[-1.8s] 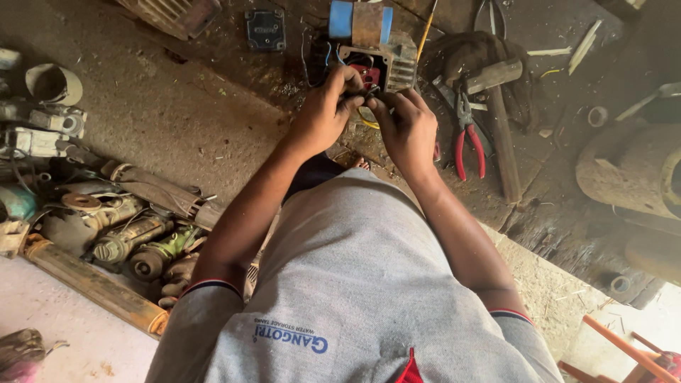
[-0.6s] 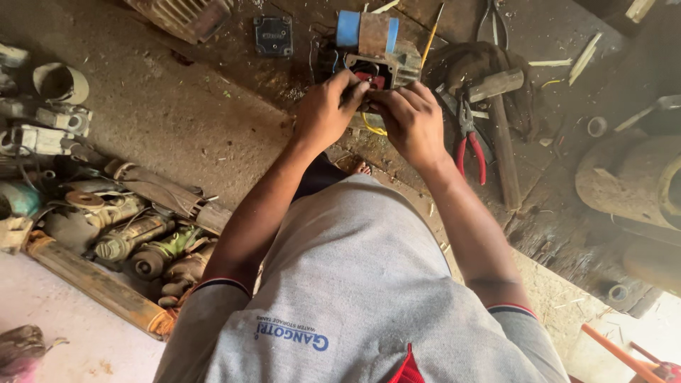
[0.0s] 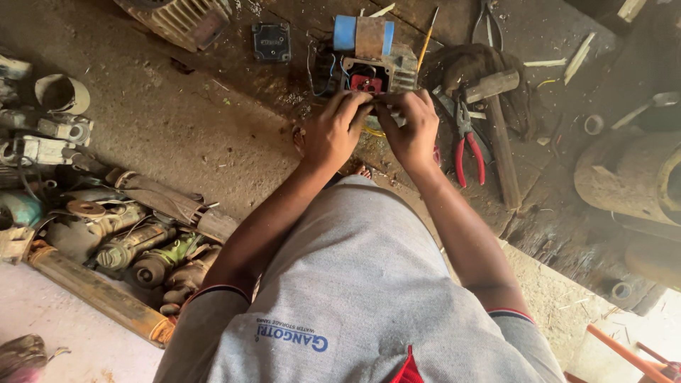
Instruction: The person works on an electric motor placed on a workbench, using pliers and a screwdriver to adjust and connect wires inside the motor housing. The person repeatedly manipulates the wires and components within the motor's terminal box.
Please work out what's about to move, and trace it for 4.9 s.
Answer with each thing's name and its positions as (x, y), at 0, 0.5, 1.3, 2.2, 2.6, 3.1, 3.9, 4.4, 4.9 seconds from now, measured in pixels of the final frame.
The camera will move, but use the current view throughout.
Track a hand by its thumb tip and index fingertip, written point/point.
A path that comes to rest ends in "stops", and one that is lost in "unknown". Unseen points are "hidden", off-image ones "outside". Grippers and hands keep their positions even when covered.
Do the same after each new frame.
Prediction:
yellow motor lead wires: (371, 131) (372, 127) (378, 125) (370, 126) (375, 125) (377, 130) (428, 126) (386, 127) (383, 115)
left hand: (370, 109)/(365, 95) (365, 108)/(366, 96) (366, 103)/(363, 92) (364, 118)/(364, 107) (362, 113)/(366, 106) (374, 116)/(370, 94) (379, 102)/(380, 94) (375, 109)/(368, 95) (375, 105)/(372, 96)
right hand: (378, 106)/(381, 97) (382, 115)/(388, 107) (375, 80)/(371, 76) (375, 125)/(383, 126) (386, 106)/(392, 103) (381, 83)/(384, 77) (376, 118)/(385, 109) (388, 85)/(383, 67) (374, 118)/(386, 108)

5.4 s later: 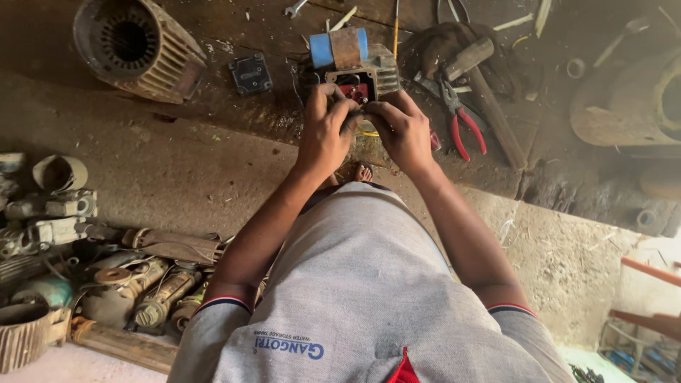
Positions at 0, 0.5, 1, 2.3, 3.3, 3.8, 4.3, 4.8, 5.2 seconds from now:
black insulating tape strip: (362, 109) (359, 123) (365, 104) (364, 121) (363, 117) (372, 105) (360, 101) (362, 126) (372, 109)
yellow motor lead wires: (369, 133) (405, 123) (367, 135) (361, 130) (370, 135) (375, 137) (374, 137) (365, 130) (375, 135)
left hand: (358, 118)/(351, 106) (353, 118)/(348, 113) (341, 121)/(347, 112) (349, 118)/(346, 113) (357, 113)/(351, 109) (358, 122)/(360, 117) (362, 119)/(353, 112) (353, 117)/(349, 115) (356, 122)/(355, 113)
right hand: (369, 116)/(368, 105) (353, 142)/(364, 125) (384, 104)/(385, 97) (373, 133)/(370, 138) (360, 127)/(368, 117) (384, 98)/(387, 92) (373, 92)/(382, 66) (367, 129)/(362, 123) (388, 102)/(385, 98)

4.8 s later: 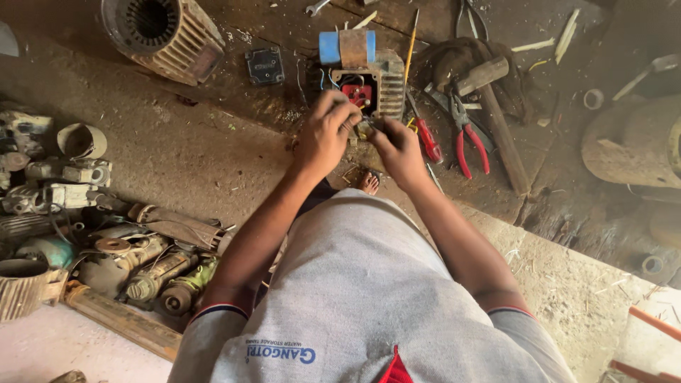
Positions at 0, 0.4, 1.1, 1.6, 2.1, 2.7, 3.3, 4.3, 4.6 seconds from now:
black insulating tape strip: (365, 126) (376, 111) (370, 102) (364, 122) (374, 106) (372, 122) (371, 131) (364, 115) (367, 119)
yellow motor lead wires: (367, 130) (376, 136) (375, 138) (378, 139) (380, 139) (385, 140) (368, 139) (366, 135) (365, 134)
right hand: (370, 129)/(365, 123) (393, 105)/(390, 101) (381, 88)/(382, 64) (362, 133)/(373, 133) (370, 85)/(380, 79) (364, 132)/(378, 117) (384, 143)/(386, 143) (367, 125)/(367, 109) (373, 131)/(377, 125)

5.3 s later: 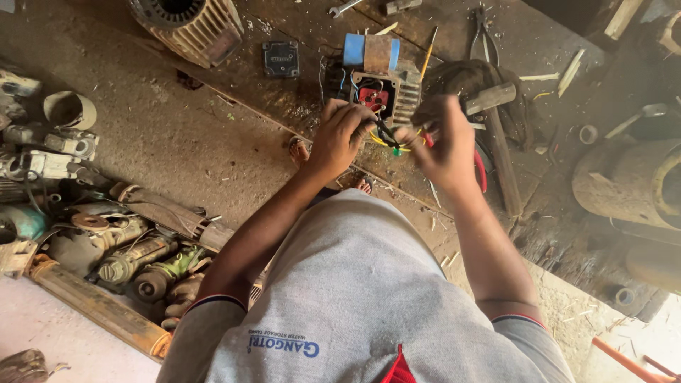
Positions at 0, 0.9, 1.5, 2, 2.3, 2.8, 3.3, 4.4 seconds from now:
black insulating tape strip: (386, 133) (386, 112) (375, 117) (375, 136) (376, 133) (375, 134) (381, 102) (375, 132)
yellow motor lead wires: (380, 143) (383, 143) (371, 139) (369, 134) (370, 136) (375, 143) (381, 147) (370, 139)
right hand: (395, 131)/(420, 115) (404, 81)/(420, 62) (380, 129)/(381, 113) (381, 150)/(382, 142) (382, 144)/(389, 136) (378, 153)/(379, 165) (388, 63)/(395, 76) (379, 148)/(382, 144)

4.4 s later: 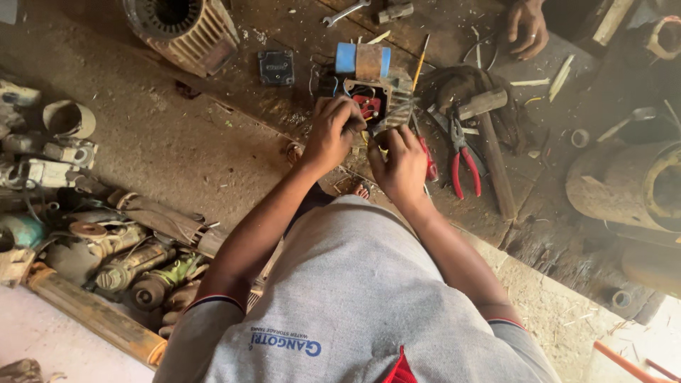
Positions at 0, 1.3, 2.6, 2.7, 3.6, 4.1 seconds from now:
black insulating tape strip: (371, 131) (379, 111) (373, 123) (373, 122) (370, 96) (381, 128)
left hand: (359, 122)/(358, 117) (373, 105)/(368, 96) (357, 122)/(371, 115) (364, 124)/(371, 116) (364, 122)/(365, 112) (382, 112)/(373, 106)
right hand: (375, 147)/(378, 142) (375, 125)/(382, 113) (368, 133)/(376, 123) (370, 131)/(375, 122) (379, 89)/(390, 82) (387, 131)/(385, 123)

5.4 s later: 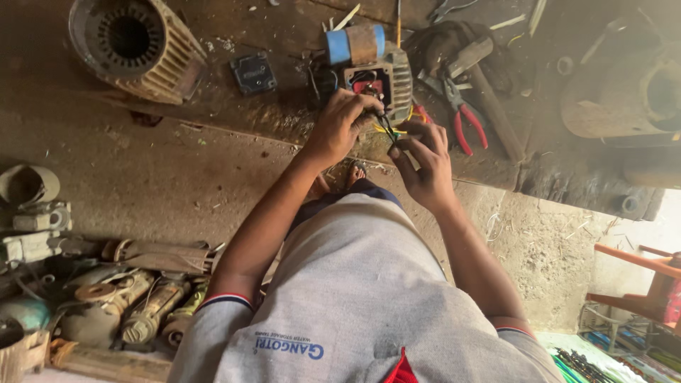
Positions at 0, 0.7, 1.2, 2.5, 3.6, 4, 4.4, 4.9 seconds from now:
black insulating tape strip: (388, 130) (386, 122) (384, 104) (386, 111) (391, 139) (398, 132) (379, 98) (377, 102)
left hand: (376, 118)/(379, 105) (376, 120)/(375, 108) (376, 104)/(374, 97) (369, 117)/(380, 104) (383, 117)/(381, 106) (386, 106)/(380, 101) (372, 86)/(369, 78) (369, 114)/(368, 103)
right hand: (394, 149)/(397, 144) (399, 137)/(403, 134) (393, 107)/(397, 98) (388, 123)/(394, 111) (391, 177)/(396, 179) (395, 185)/(401, 133) (393, 115)/(393, 94) (390, 103)/(388, 96)

